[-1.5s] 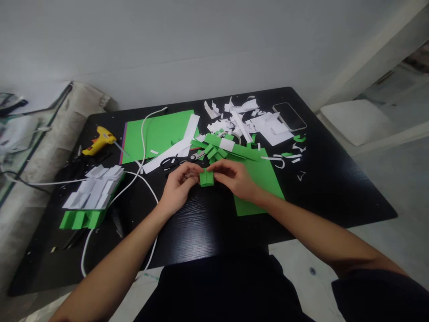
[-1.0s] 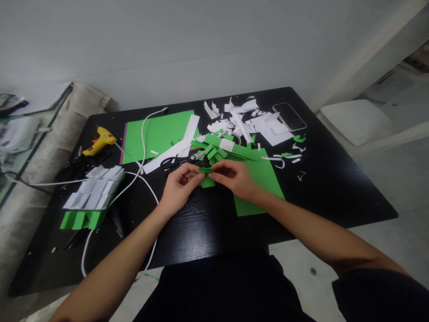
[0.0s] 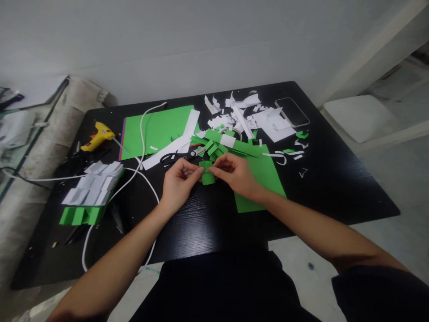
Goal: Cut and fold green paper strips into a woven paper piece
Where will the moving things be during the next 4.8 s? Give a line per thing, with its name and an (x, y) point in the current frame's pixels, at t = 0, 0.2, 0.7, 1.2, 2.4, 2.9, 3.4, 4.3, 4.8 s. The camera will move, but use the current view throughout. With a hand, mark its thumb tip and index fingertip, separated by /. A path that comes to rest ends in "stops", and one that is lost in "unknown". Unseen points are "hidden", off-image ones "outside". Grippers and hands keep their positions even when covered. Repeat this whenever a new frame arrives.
left hand: (204, 170)/(197, 172) (204, 169)/(196, 172) (205, 171)/(205, 169) (204, 170)/(198, 159) (203, 169)/(201, 167) (199, 164)/(196, 164) (202, 171)/(202, 168) (203, 169)/(202, 167) (203, 170)/(201, 172)
right hand: (207, 169)/(215, 169) (207, 169)/(217, 167) (209, 169)/(209, 167) (211, 165)/(210, 154) (209, 170)/(208, 162) (210, 168)/(209, 163) (209, 172)/(204, 162) (206, 169)/(212, 169) (206, 171)/(215, 168)

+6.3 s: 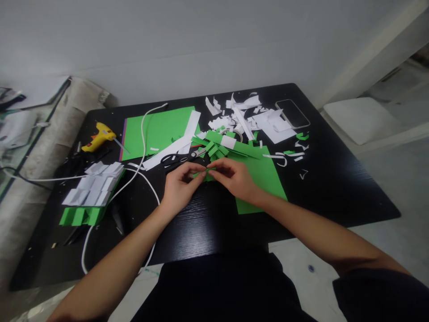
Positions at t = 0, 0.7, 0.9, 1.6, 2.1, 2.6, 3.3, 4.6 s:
left hand: (205, 173)/(205, 170) (206, 173)/(205, 166) (210, 177)/(204, 165) (205, 174)/(196, 161) (205, 173)/(203, 171) (206, 174)/(202, 175) stops
right hand: (208, 173)/(207, 169) (208, 172)/(210, 170) (210, 170)/(211, 170) (210, 171)/(209, 169) (209, 170)/(210, 169) (210, 171)/(211, 170) (210, 168)/(219, 165) (207, 171)/(214, 176)

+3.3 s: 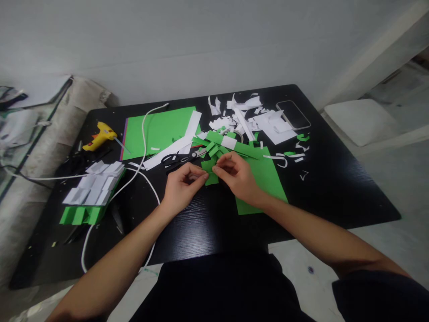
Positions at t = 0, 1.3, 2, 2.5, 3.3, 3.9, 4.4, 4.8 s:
right hand: (210, 169)/(219, 165) (207, 171)/(214, 176) (210, 169)/(214, 171) (207, 172)/(212, 172) (208, 170)/(214, 171) (211, 174)/(210, 169) (208, 173)/(214, 171) (208, 173)/(215, 169)

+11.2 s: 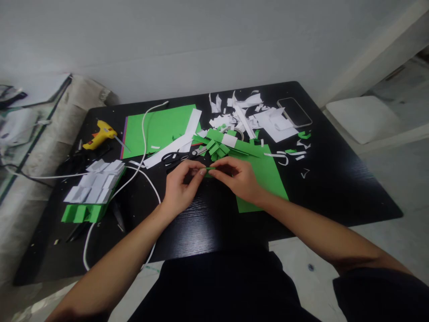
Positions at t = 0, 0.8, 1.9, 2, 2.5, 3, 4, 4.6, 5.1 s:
small folded green paper piece: (208, 171) (208, 172) (208, 171) (208, 171) (208, 173) (208, 173) (219, 151) (226, 147) (228, 146)
black-handled scissors: (184, 156) (184, 156) (184, 156) (184, 156) (184, 156) (184, 156) (186, 159) (183, 155) (171, 137)
left hand: (204, 170)/(204, 169) (204, 171)/(205, 170) (202, 169)/(204, 170) (202, 169)/(204, 169) (205, 169)/(207, 163) (205, 170)/(205, 168) (179, 166)/(178, 162) (177, 167)/(173, 163) (175, 152)/(168, 161)
right hand: (208, 172)/(210, 168) (208, 171)/(210, 170) (209, 171)/(213, 170) (209, 171)/(213, 170) (211, 172)/(211, 168) (210, 171)/(205, 166) (221, 155)/(226, 144) (227, 149)/(229, 140) (229, 148)/(233, 140)

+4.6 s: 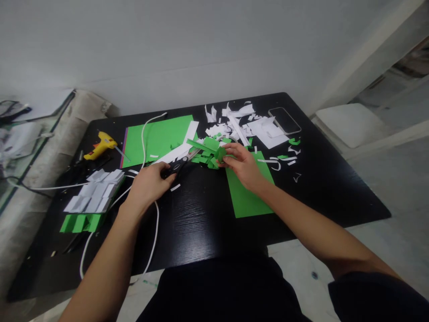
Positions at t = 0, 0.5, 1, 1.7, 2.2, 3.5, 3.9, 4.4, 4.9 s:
small folded green paper piece: (221, 155) (223, 153) (224, 151) (226, 152) (220, 162) (214, 159) (213, 160) (215, 160) (222, 152)
black-handled scissors: (181, 163) (169, 146) (188, 156) (196, 165) (204, 176) (195, 165) (194, 165) (194, 164) (186, 154)
left hand: (175, 174)/(172, 171) (173, 161)/(166, 169) (191, 176)/(180, 174) (184, 179)/(182, 173) (192, 188)/(194, 177) (181, 176)/(180, 162) (179, 172)/(177, 159) (181, 170)/(178, 158) (184, 170)/(177, 161)
right hand: (221, 156)/(224, 149) (224, 155)/(228, 148) (224, 153)/(228, 146) (226, 152)/(228, 151) (215, 168)/(215, 165) (215, 169)/(217, 164) (214, 171)/(213, 165) (214, 171)/(216, 165) (221, 157)/(230, 152)

